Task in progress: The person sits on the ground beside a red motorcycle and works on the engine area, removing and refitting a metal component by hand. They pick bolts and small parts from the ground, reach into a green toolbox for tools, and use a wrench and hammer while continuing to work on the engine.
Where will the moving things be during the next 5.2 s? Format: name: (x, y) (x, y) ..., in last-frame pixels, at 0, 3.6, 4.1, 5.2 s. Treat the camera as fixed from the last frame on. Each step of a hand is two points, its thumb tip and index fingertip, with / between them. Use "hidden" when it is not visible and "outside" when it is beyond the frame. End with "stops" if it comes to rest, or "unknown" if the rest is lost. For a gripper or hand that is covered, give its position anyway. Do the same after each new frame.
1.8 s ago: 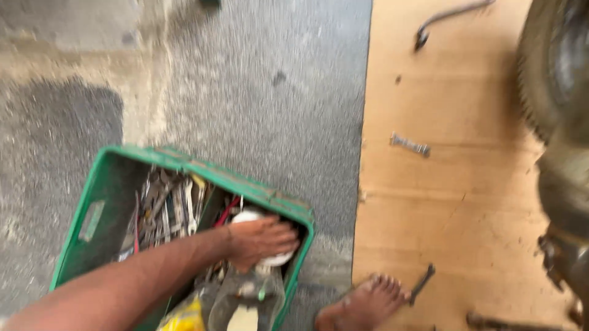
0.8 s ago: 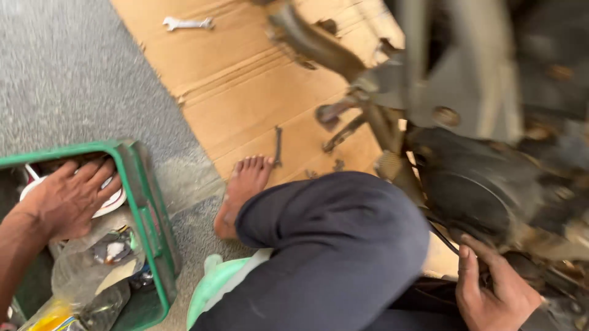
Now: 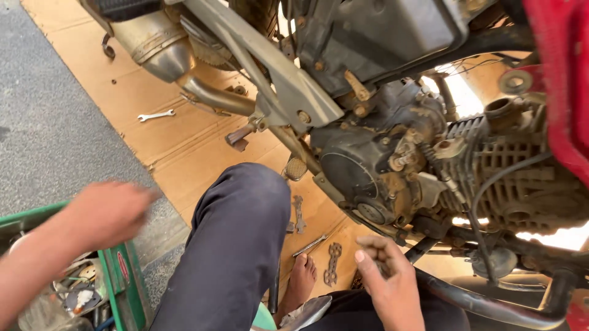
small metal clutch lever with cable-end bracket: (404, 153) hidden (393, 192) (389, 186)
left hand: (138, 212)/(155, 193) (395, 196)/(388, 192) (381, 191)/(373, 183) (391, 158)/(383, 172)

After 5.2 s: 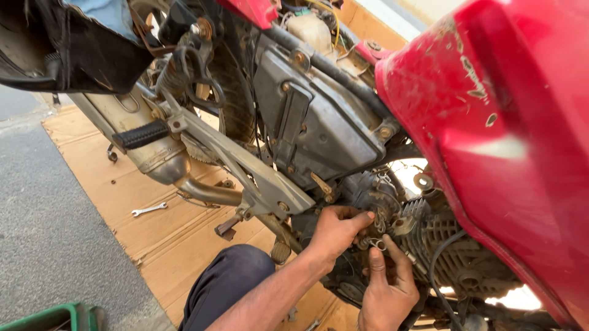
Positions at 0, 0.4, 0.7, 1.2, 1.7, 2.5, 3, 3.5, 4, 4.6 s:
small metal clutch lever with cable-end bracket: (375, 241) (371, 239) stops
left hand: (372, 216)/(368, 228) (370, 224)/(370, 227) (369, 227)/(367, 225) (364, 229)/(366, 225) (360, 228)/(365, 224) (364, 231)/(368, 223) (358, 235)/(361, 228) (361, 234)/(361, 227) (357, 232)/(353, 229) (363, 249)/(352, 234)
right hand: (376, 249)/(386, 239) (367, 247)/(375, 238) (362, 248)/(374, 237) (359, 245)/(369, 244) (358, 248)/(370, 246) (361, 247)/(369, 244) (362, 247)/(369, 245) (375, 241)/(378, 238) (369, 232)/(374, 233) (380, 231)/(381, 232)

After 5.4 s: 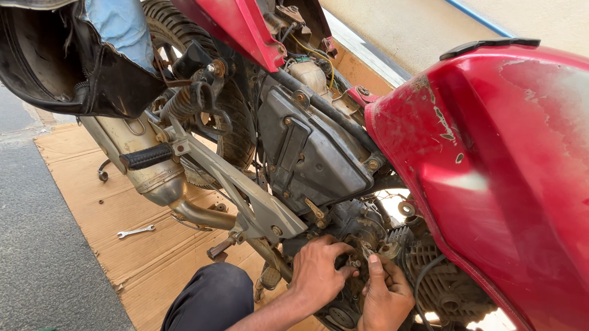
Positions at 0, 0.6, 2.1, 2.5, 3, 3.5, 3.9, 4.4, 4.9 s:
left hand: (357, 273)/(351, 252) (352, 270)/(351, 249) (354, 272)/(350, 251) (352, 282)/(351, 252) (355, 281)/(349, 255) (354, 274)/(350, 260) (359, 269)/(345, 255) (348, 255)/(345, 249) (357, 259)/(354, 252)

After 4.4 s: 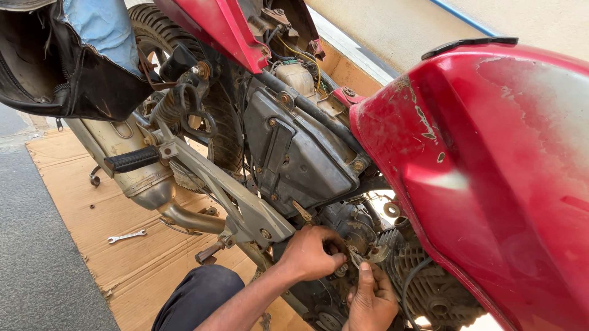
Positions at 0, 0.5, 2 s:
small metal clutch lever with cable-end bracket: (354, 259) (355, 257) (333, 274)
right hand: (365, 264)/(363, 267) (367, 262)/(361, 267) (348, 273)/(339, 278)

